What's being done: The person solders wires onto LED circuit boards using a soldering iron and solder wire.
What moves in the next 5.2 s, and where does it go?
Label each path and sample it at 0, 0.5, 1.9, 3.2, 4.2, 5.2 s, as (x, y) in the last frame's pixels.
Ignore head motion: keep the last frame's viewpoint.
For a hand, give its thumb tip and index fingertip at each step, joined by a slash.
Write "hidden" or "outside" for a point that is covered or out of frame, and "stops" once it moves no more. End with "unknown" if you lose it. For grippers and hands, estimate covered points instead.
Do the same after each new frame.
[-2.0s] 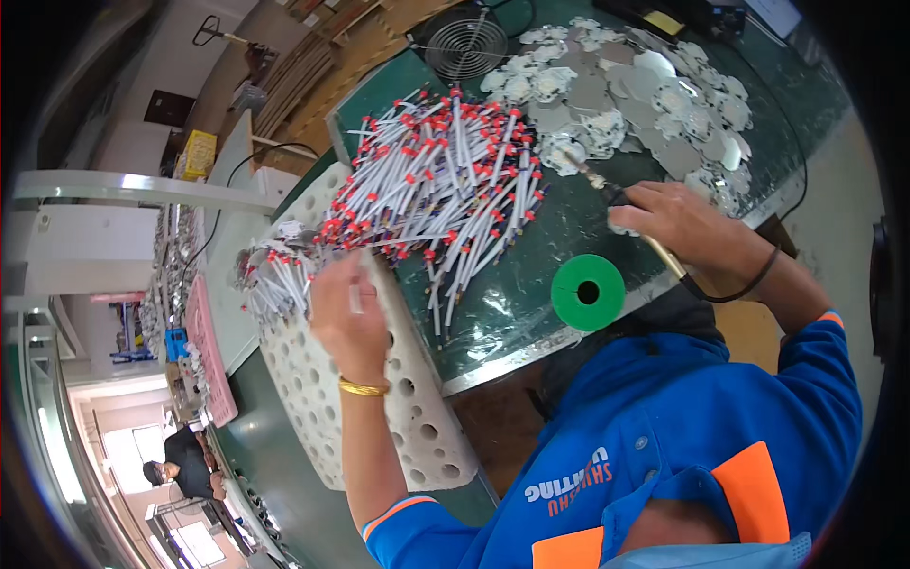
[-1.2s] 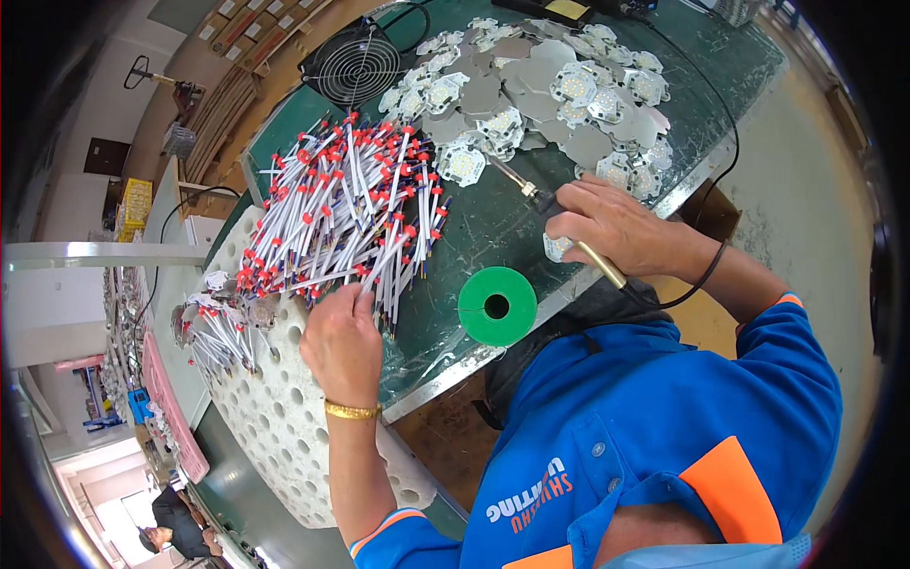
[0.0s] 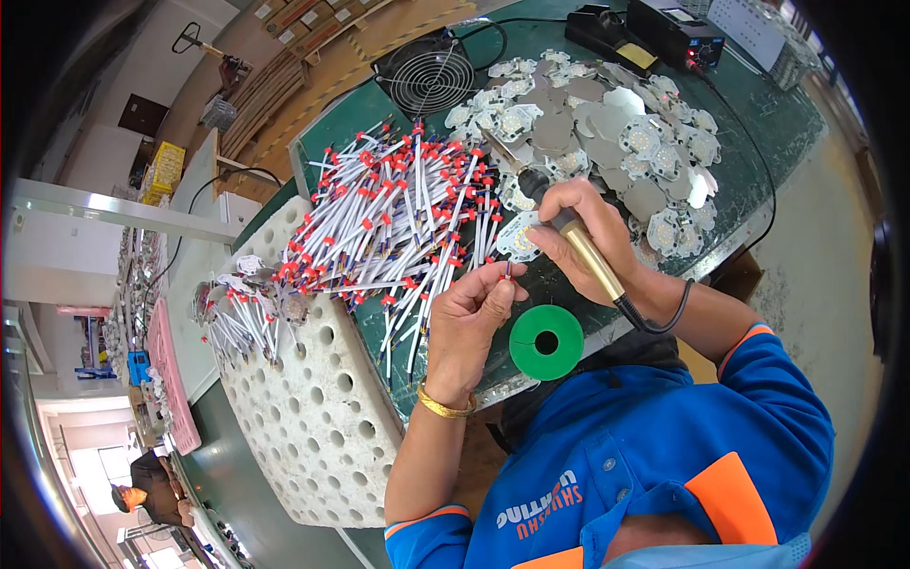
soldering iron with gold handle: (557, 211) (552, 228) (539, 240) (561, 281) (571, 293) (586, 310)
white LED circuit board: (519, 238) (519, 249) (511, 267) (510, 280) (431, 261) (440, 259)
white wire with red plug: (500, 277) (502, 281) (485, 302) (499, 321) (428, 306) (433, 306)
left hand: (510, 279)/(518, 265) (511, 281)/(522, 275) (507, 288)/(505, 279) (513, 306)/(504, 300) (435, 295)/(443, 294) (438, 296)/(448, 293)
right hand: (534, 234)/(547, 212) (540, 250)/(551, 244) (527, 262)/(530, 244) (520, 332)/(547, 312) (621, 399)/(558, 304) (594, 317)/(566, 327)

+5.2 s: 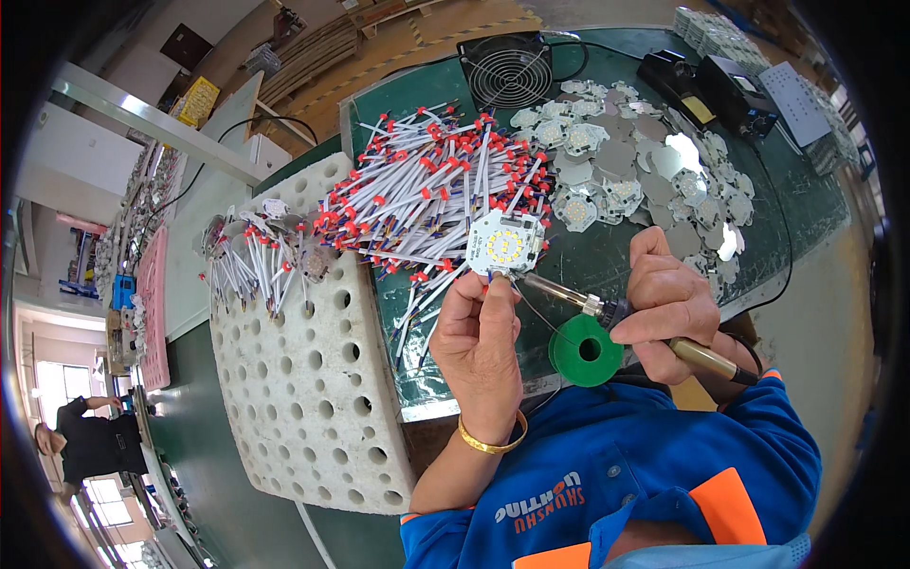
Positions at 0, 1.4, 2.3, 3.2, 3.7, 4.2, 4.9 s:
soldering iron with gold handle: (636, 323) (646, 308) (589, 252) (656, 311) (638, 321) (634, 328) (612, 269)
white LED circuit board: (505, 243) (516, 246) (563, 274) (537, 282) (539, 283) (541, 284) (558, 290)
left hand: (495, 280)/(503, 279) (507, 279)/(507, 278) (541, 288)/(542, 273) (504, 295)/(508, 276) (503, 300)/(506, 284) (503, 298)/(509, 289) (525, 292)/(533, 285)
right hand: (636, 333)/(620, 334) (645, 318)/(636, 312) (578, 271)/(583, 265) (671, 345)/(656, 323) (645, 338)/(636, 341) (637, 333)/(625, 348) (603, 295)/(601, 274)

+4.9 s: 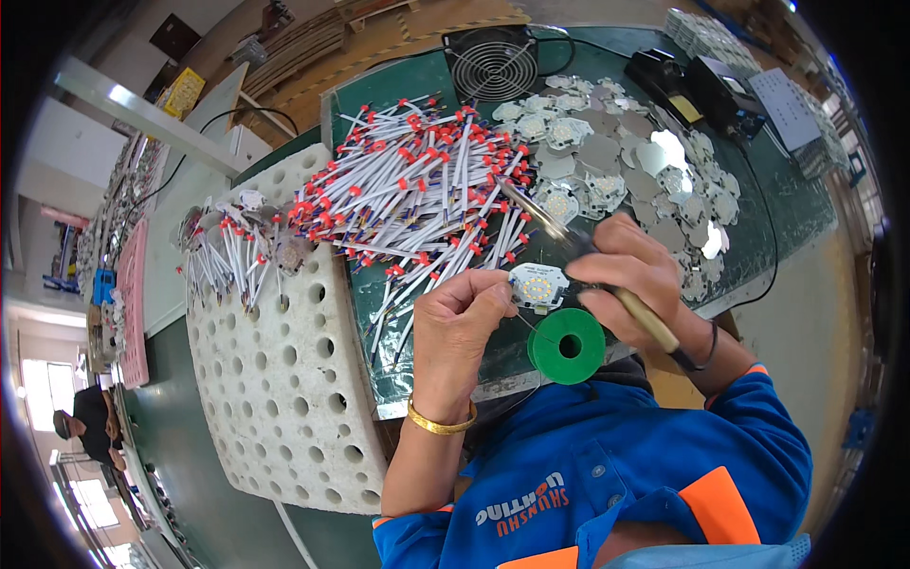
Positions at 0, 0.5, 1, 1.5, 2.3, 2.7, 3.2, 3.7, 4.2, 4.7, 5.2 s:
soldering iron with gold handle: (594, 265) (584, 263) (581, 251) (714, 265) (621, 242) (585, 268) (583, 255) (602, 218) (588, 203) (603, 196) (593, 206)
white LED circuit board: (537, 286) (565, 292) (562, 286) (470, 263) (454, 248) (502, 244) (512, 255) (451, 270) (507, 266) (419, 219) (485, 255)
white LED circuit board: hidden hidden hidden (656, 286) (570, 280) (564, 284) (568, 267) (567, 246) (554, 222) (565, 213) (556, 226)
white wire with red plug: hidden (532, 307) (530, 304) (454, 299) (477, 275) (487, 264) (484, 273) (486, 326) (509, 327) (468, 286) (490, 324)
white wire with red plug: hidden hidden hidden hidden hidden hidden hidden (481, 286) (553, 316) (476, 292) (498, 313)
left hand: (503, 287)/(512, 280) (537, 302)/(539, 276) (542, 290)/(548, 287) (501, 289)/(472, 246) (470, 261)/(489, 260) (499, 262)/(491, 249) (494, 271)/(484, 257) (463, 261)/(496, 233) (520, 273)/(535, 262) (428, 217)/(455, 222) (502, 263)/(512, 252)
right hand: (585, 291)/(583, 270) (567, 286)/(579, 274) (565, 271)/(574, 258) (680, 288)/(702, 255) (595, 283)/(612, 243) (582, 294)/(586, 279) (575, 285)/(579, 269) (577, 244)/(594, 224) (565, 221)/(579, 202) (573, 214)/(589, 199) (564, 231)/(580, 208)

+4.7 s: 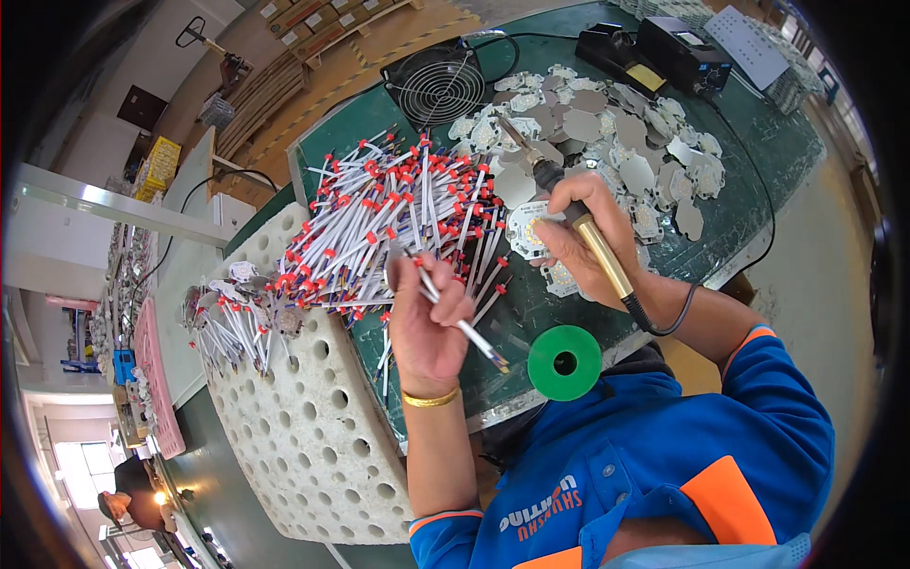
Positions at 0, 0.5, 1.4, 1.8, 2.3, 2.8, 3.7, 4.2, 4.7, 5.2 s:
soldering iron with gold handle: (569, 203) (560, 217) (543, 225) (533, 235) (535, 229) (517, 241) (616, 353) (613, 366) (606, 354) (616, 341)
white LED circuit board: (394, 266) (466, 287) (476, 306) (472, 313) (459, 306) (463, 309) (428, 354) (440, 359) (441, 357) (443, 338)
white LED circuit board: (533, 230) (525, 246) (518, 257) (518, 270) (518, 262) (504, 274) (458, 298) (468, 297) (468, 294) (477, 283)
white wire with red plug: (455, 320) (483, 352) (488, 359) (490, 363) (478, 366) (474, 369) (481, 395) (491, 396) (492, 393) (494, 388)
white wire with red plug: (464, 324) (489, 341) (501, 288) hidden hidden hidden hidden hidden hidden hidden
left hand: (403, 262)/(428, 261) (483, 291)/(492, 277) (503, 299)/(498, 282) (500, 306)/(495, 286) (497, 295)/(486, 275) (501, 304)/(491, 296) (461, 329)/(449, 323) (466, 327)/(455, 325) (467, 324)/(457, 330) (477, 316)/(459, 307)
right hand: (541, 230)/(555, 210) (536, 249)/(547, 222) (526, 254)/(532, 228) (530, 268)/(523, 241) (523, 263)/(523, 234) (513, 276)/(511, 247) (631, 410)/(613, 363) (618, 371)/(609, 383) (608, 360)/(599, 376) (622, 339)/(611, 349)

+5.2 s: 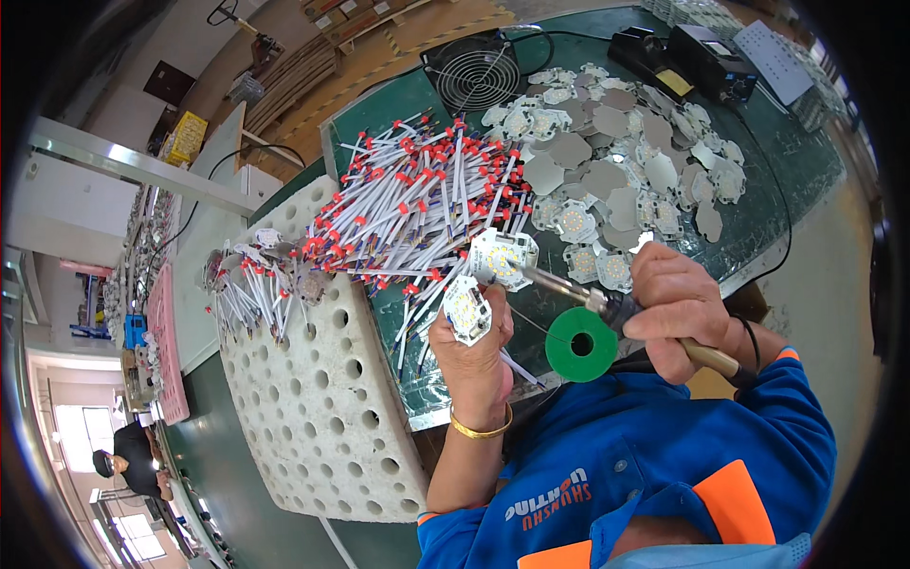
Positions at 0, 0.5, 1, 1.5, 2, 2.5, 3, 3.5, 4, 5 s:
soldering iron with gold handle: (636, 320) (558, 245) (570, 258) (583, 263) (630, 309) (639, 338) (632, 335) (618, 303) (589, 267) (632, 203)
white LED circuit board: (466, 310) (474, 311) (470, 308) (482, 308) (462, 328) (479, 331) (478, 328) (472, 312) (488, 306) (462, 293)
white LED circuit board: (503, 259) (530, 273) (530, 272) (542, 279) (520, 295) (541, 300) (540, 297) (536, 292) (555, 298) (432, 256)
white wire with red plug: (512, 364) (508, 371) (505, 373) (517, 376) (499, 391) (507, 399) (508, 397) (509, 390) (507, 377) (481, 349)
white wire with red plug: hidden hidden (509, 337) (520, 358) hidden hidden hidden (505, 369) hidden hidden
left hand: (501, 291)/(484, 281) (510, 294)/(502, 280) (498, 296)/(506, 275) (512, 298)/(515, 274) (494, 316)/(490, 292) (512, 319)/(508, 292) (514, 322)/(505, 293) (501, 308)/(503, 286) (518, 308)/(521, 286) (490, 274)/(490, 260)
right hand: (641, 321)/(632, 325) (550, 275)/(549, 255) (548, 280)/(564, 269) (556, 291)/(574, 278) (633, 370)/(630, 329) (642, 344)/(633, 357) (638, 344)/(624, 357) (618, 323)/(612, 321) (573, 292)/(577, 276) (625, 230)/(623, 201)

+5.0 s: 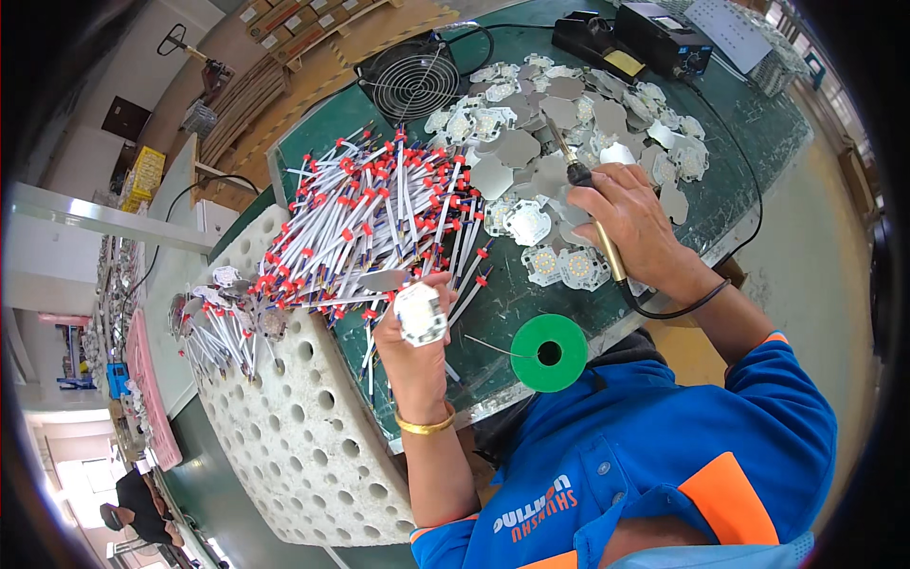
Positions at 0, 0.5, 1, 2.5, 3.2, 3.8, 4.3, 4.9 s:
soldering iron with gold handle: (589, 196) (593, 187) (561, 207) (528, 243) (513, 237) (601, 295) (610, 367) (600, 365)
white LED circuit board: (419, 314) (472, 291) (379, 326) (449, 311) (457, 332) (429, 368) (442, 385) (441, 388)
white LED circuit board: (384, 280) (449, 253) hidden (420, 264) (425, 268) (383, 314) (391, 330) (389, 334)
white LED circuit board: hidden (564, 190) (530, 240) (496, 264) (493, 274) (454, 295) (466, 306) (462, 308)
white wire with red plug: (446, 368) (443, 357) (440, 343) (476, 356) hidden hidden hidden hidden
white wire with red plug: hidden hidden (442, 324) (479, 342) (455, 292) (418, 328) (427, 340) (423, 344)
left hand: (445, 291)/(444, 276) (465, 287)/(454, 267) (405, 301)/(413, 272) (480, 283)/(474, 268) (487, 303)/(479, 282) (459, 327)/(448, 316) (472, 345)/(450, 321) (458, 339)/(453, 337)
right hand: (585, 225)/(579, 196) (576, 205)/(581, 185) (550, 240)/(550, 205) (526, 276)/(517, 260) (512, 277)/(497, 246) (625, 372)/(586, 307) (633, 406)/(603, 380) (607, 379)/(592, 376)

